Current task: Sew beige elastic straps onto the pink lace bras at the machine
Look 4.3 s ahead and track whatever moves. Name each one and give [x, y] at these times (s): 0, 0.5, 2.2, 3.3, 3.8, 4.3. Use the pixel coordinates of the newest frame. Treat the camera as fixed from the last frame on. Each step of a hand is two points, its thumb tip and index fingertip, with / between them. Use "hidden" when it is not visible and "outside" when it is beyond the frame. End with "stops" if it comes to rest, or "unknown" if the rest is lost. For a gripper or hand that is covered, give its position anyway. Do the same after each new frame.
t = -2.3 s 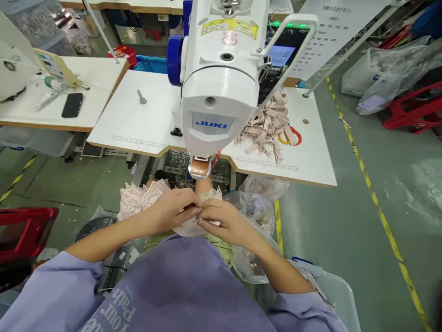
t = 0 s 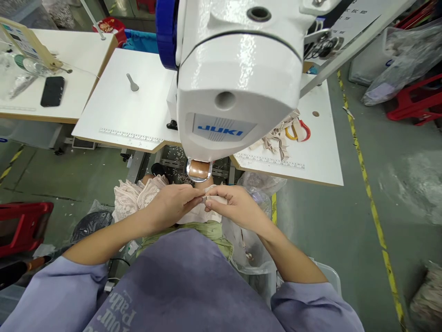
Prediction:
pink lace bra with beige strap: [202, 209] [202, 200] [210, 186] [213, 183] [205, 184] [191, 227]
left hand: [199, 198]/[203, 195] [195, 184]/[194, 181] [189, 180]/[198, 169] [189, 177]/[197, 168] [187, 177]/[186, 170] [179, 195]/[180, 203]
right hand: [207, 201]/[206, 208] [204, 181]/[204, 186] [211, 167]/[205, 167] unknown

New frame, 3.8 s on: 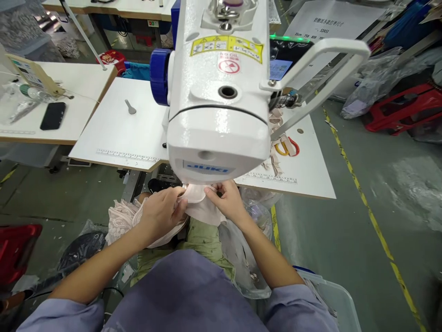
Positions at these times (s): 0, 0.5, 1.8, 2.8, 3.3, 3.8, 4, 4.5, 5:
pink lace bra with beige strap: [202, 206] [188, 254] [197, 231] [202, 233] [194, 238] [192, 238] [191, 237] [189, 239] [198, 236]
red and yellow scissors: [286, 147] [286, 147] [286, 147] [306, 174] [207, 246] [203, 242] [204, 248] [196, 241] [240, 221]
left hand: [183, 199]/[182, 191] [175, 220]/[177, 227] [185, 208]/[182, 215] [188, 211]/[188, 217] [189, 214]/[189, 222] [185, 214]/[183, 224] [186, 211]/[184, 222] [186, 213]/[186, 221] [178, 211]/[181, 211]

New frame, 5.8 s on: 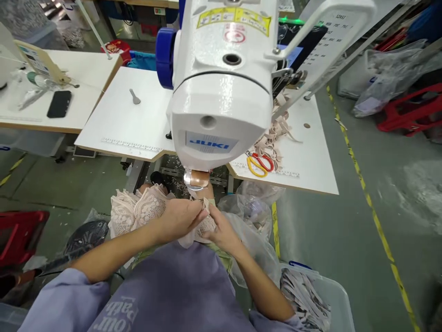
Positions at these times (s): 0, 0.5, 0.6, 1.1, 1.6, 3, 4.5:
pink lace bra with beige strap: [200, 224] [212, 205] [214, 202] [213, 190] [213, 190] [213, 189] [201, 219]
left hand: [204, 210]/[193, 217] [196, 194]/[195, 192] [194, 194]/[198, 187] [195, 182]/[196, 180] [195, 180]/[194, 180] [196, 184]/[195, 182] [193, 212]/[191, 217]
right hand: [205, 234]/[198, 208] [215, 176]/[217, 177] [214, 172]/[215, 174] [209, 164]/[211, 168] [210, 162]/[210, 166] [208, 158]/[207, 158] [201, 236]/[193, 237]

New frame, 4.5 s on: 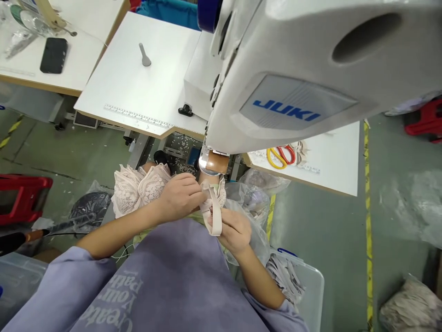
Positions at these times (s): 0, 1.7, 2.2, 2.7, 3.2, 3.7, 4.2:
pink lace bra with beige strap: [213, 205] hidden hidden [237, 242] [201, 237] [198, 230] [197, 225]

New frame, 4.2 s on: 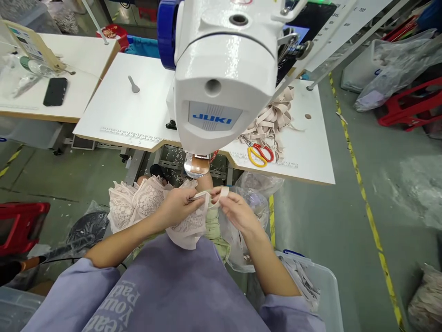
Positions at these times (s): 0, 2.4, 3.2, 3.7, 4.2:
pink lace bra with beige strap: [188, 224] [196, 193] [198, 190] [202, 182] [198, 178]
left hand: [202, 200]/[189, 208] [197, 169]/[204, 165] [197, 167]/[203, 164] [190, 170]/[196, 170] [191, 172]/[196, 171]
right hand: [218, 196]/[212, 198] [208, 150]/[213, 156] unknown

